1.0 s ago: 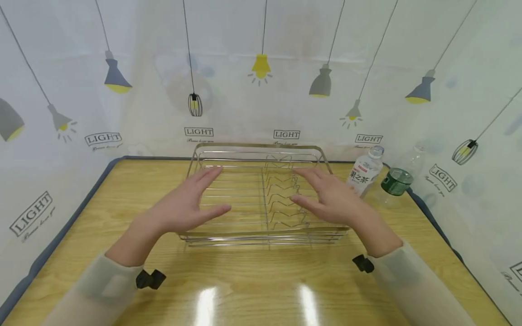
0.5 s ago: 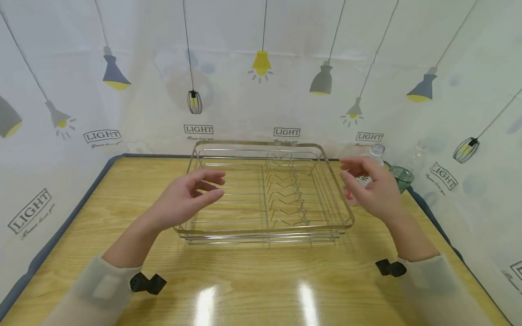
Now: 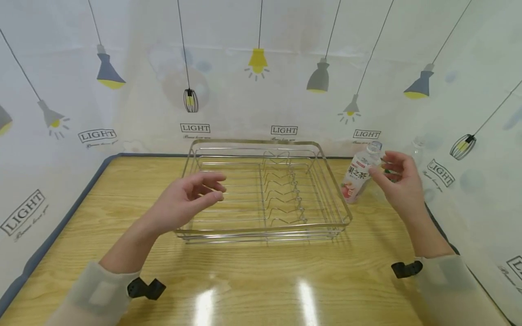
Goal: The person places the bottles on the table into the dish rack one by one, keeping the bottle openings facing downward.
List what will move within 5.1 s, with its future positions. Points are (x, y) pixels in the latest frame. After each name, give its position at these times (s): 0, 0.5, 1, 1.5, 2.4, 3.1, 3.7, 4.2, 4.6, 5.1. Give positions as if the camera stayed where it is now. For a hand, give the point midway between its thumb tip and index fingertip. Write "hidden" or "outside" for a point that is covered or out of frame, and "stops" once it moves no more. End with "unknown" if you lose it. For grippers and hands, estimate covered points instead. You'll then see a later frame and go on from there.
white and pink peach tea bottle: (359, 172) (359, 172) (360, 172) (360, 170) (342, 152) (279, 165) (258, 178) (253, 177) (248, 179) (248, 178)
left hand: (227, 187) (228, 192) (228, 193) (229, 192) (232, 187) (242, 172) (252, 163) (246, 165) (235, 167) (229, 172)
right hand: (373, 161) (368, 161) (365, 161) (363, 156) (344, 136) (283, 150) (261, 164) (266, 165) (277, 171) (275, 183)

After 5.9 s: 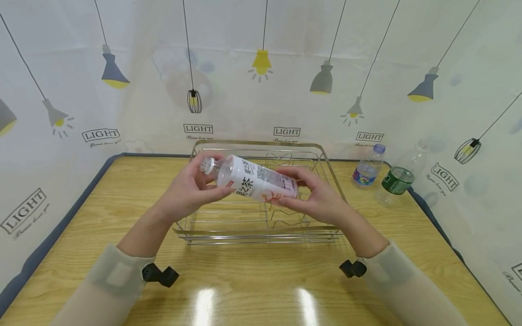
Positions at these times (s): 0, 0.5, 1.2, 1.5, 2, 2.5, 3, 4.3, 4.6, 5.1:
white and pink peach tea bottle: (252, 179) (254, 178) (254, 187) (254, 187) (255, 186) (256, 178) (250, 166) (254, 168) (255, 167) (262, 162)
left hand: (231, 175) (229, 175) (242, 186) (247, 187) (250, 186) (249, 180) (245, 168) (248, 170) (239, 169) (195, 182)
right hand: (277, 186) (281, 182) (281, 183) (279, 181) (278, 175) (282, 158) (274, 165) (263, 157) (265, 157) (272, 153)

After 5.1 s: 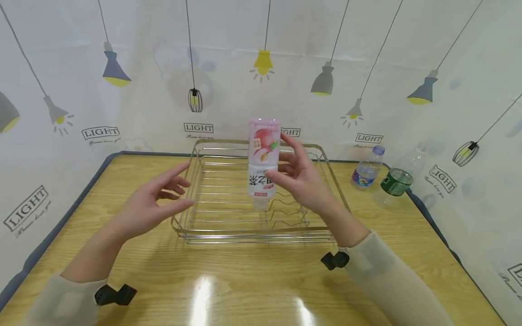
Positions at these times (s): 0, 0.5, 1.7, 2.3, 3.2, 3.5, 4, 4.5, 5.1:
white and pink peach tea bottle: (263, 162) (263, 155) (227, 110) (219, 118) (215, 139) (211, 144) (209, 146) stops
left hand: (196, 181) (185, 205) stops
right hand: (273, 153) (273, 146) (238, 104) (228, 113) (223, 132) (220, 136) (218, 139) (218, 142) (219, 146)

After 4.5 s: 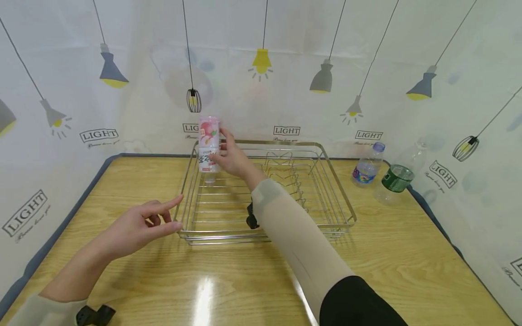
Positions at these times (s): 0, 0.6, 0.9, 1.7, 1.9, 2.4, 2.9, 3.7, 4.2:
right hand: (218, 142) (219, 146) (218, 147) (227, 123) (227, 116) (246, 116) (288, 135) (341, 164) (380, 163)

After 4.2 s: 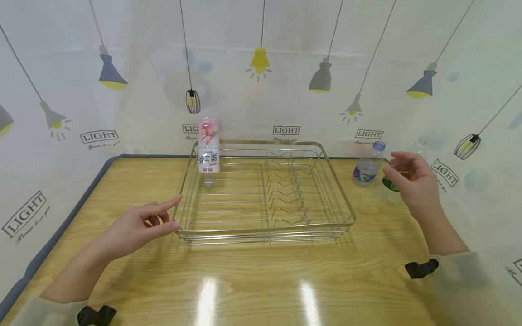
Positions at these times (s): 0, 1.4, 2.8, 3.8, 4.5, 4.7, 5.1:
clear bottle with green label: (402, 173) (401, 173) (389, 150) (336, 145) (292, 158) (285, 161) (275, 167)
right hand: (380, 162) (399, 167) (387, 146) (335, 141) (292, 152) (285, 154) (277, 162)

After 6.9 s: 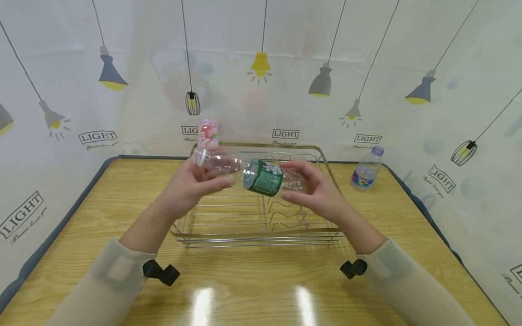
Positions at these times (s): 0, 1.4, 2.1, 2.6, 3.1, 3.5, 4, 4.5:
clear bottle with green label: (254, 175) (251, 184) (251, 170) (255, 170) (254, 170) (253, 169) (260, 152) (254, 135)
left hand: (232, 166) (242, 185) (244, 179) (251, 179) (251, 179) (248, 178) (209, 187) (184, 210)
right hand: (282, 179) (281, 179) (273, 168) (262, 163) (258, 163) (259, 162) (266, 146) (261, 130)

